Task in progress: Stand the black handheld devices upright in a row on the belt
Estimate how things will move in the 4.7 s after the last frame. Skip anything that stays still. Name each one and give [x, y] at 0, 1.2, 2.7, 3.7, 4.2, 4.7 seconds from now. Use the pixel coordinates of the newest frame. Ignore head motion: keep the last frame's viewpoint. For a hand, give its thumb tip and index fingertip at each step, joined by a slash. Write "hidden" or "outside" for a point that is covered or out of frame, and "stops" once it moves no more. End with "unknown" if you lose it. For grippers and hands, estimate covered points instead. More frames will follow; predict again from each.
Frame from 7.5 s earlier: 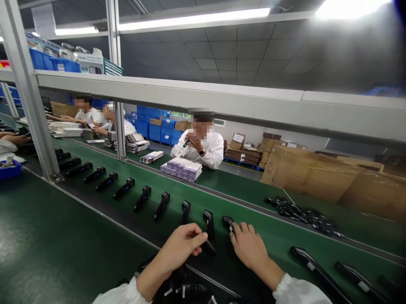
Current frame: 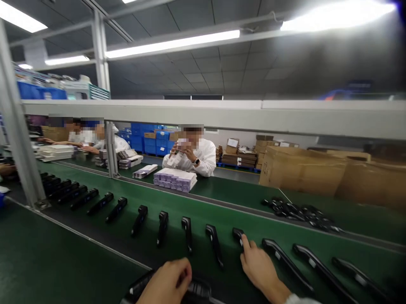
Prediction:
black plastic cover: hidden hidden [209, 273] [246, 254] [263, 264] hidden
right hand: [247, 252]/[242, 236] [244, 255]/[240, 237] [231, 261]/[224, 234] [252, 259]/[247, 256] [262, 265]/[257, 264] [261, 262]/[258, 245]

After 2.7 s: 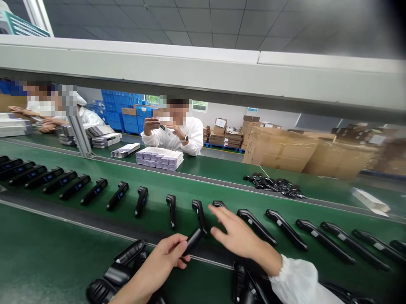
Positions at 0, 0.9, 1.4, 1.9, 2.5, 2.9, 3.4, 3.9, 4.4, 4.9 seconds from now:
black handheld device: hidden hidden hidden hidden hidden hidden hidden hidden [303, 231] [269, 230]
black plastic cover: [192, 241] [227, 222] [241, 228] hidden hidden hidden hidden hidden hidden hidden
black plastic cover: hidden hidden hidden hidden [233, 238] [245, 232] hidden hidden hidden hidden
black plastic cover: hidden hidden hidden hidden hidden hidden [243, 273] [227, 245] [286, 275] hidden
left hand: [193, 239]/[192, 249] [152, 264]/[156, 252] unknown
right hand: [214, 229]/[208, 207] [232, 225]/[228, 223] [240, 229]/[236, 228] [239, 226]/[238, 213] [272, 218]/[271, 207] [253, 226]/[245, 218] [250, 232]/[243, 215] [255, 223]/[252, 216] [293, 270]/[296, 278] [265, 223]/[261, 231]

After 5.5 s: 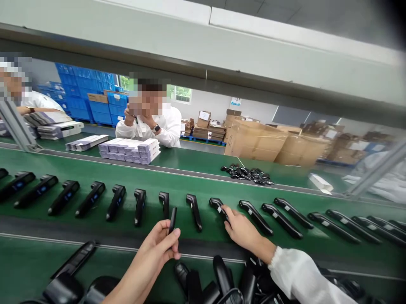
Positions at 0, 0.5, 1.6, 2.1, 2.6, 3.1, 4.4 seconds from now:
black handheld device: hidden hidden [221, 211] [259, 218] [261, 211] [273, 207] hidden
black plastic cover: [173, 222] [212, 224] hidden hidden hidden hidden hidden
left hand: [180, 226]/[176, 230] [216, 235]/[213, 236] unknown
right hand: [228, 223]/[221, 213] [216, 218]/[212, 212] [226, 222]/[224, 217] [260, 214]/[258, 215] [262, 220]/[257, 212] [283, 217]/[279, 205] [257, 220]/[253, 216]

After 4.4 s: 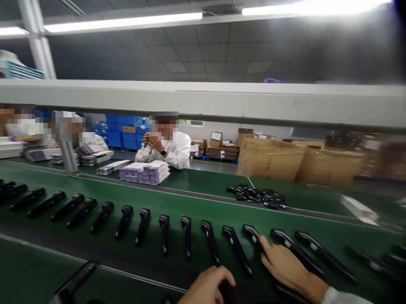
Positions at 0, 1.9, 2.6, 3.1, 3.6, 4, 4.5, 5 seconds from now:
black plastic cover: hidden hidden hidden hidden [276, 254] [285, 259] hidden hidden
right hand: [263, 254]/[259, 247] [322, 279]/[314, 271] [302, 276]/[299, 271] [295, 262]/[282, 240] [328, 258]/[319, 242] [308, 254]/[300, 238] [316, 264]/[304, 255] [317, 261]/[306, 241]

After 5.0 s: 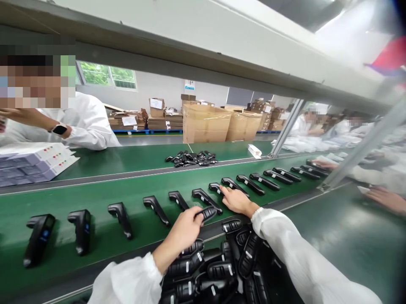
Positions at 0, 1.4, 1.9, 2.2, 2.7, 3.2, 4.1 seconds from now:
black plastic cover: hidden [198, 244] [193, 230] [198, 215] [226, 194] hidden hidden
left hand: [202, 217]/[207, 220] [196, 237]/[197, 235] [199, 220]/[200, 218] [200, 207]/[197, 209] [203, 207]/[202, 202] [202, 206]/[193, 210] [210, 259]/[216, 248]
right hand: [226, 197]/[221, 186] [236, 238]/[227, 225] [229, 206]/[224, 195] [220, 194]/[220, 183] [225, 195]/[224, 190] [226, 198]/[226, 192] [224, 201]/[221, 197]

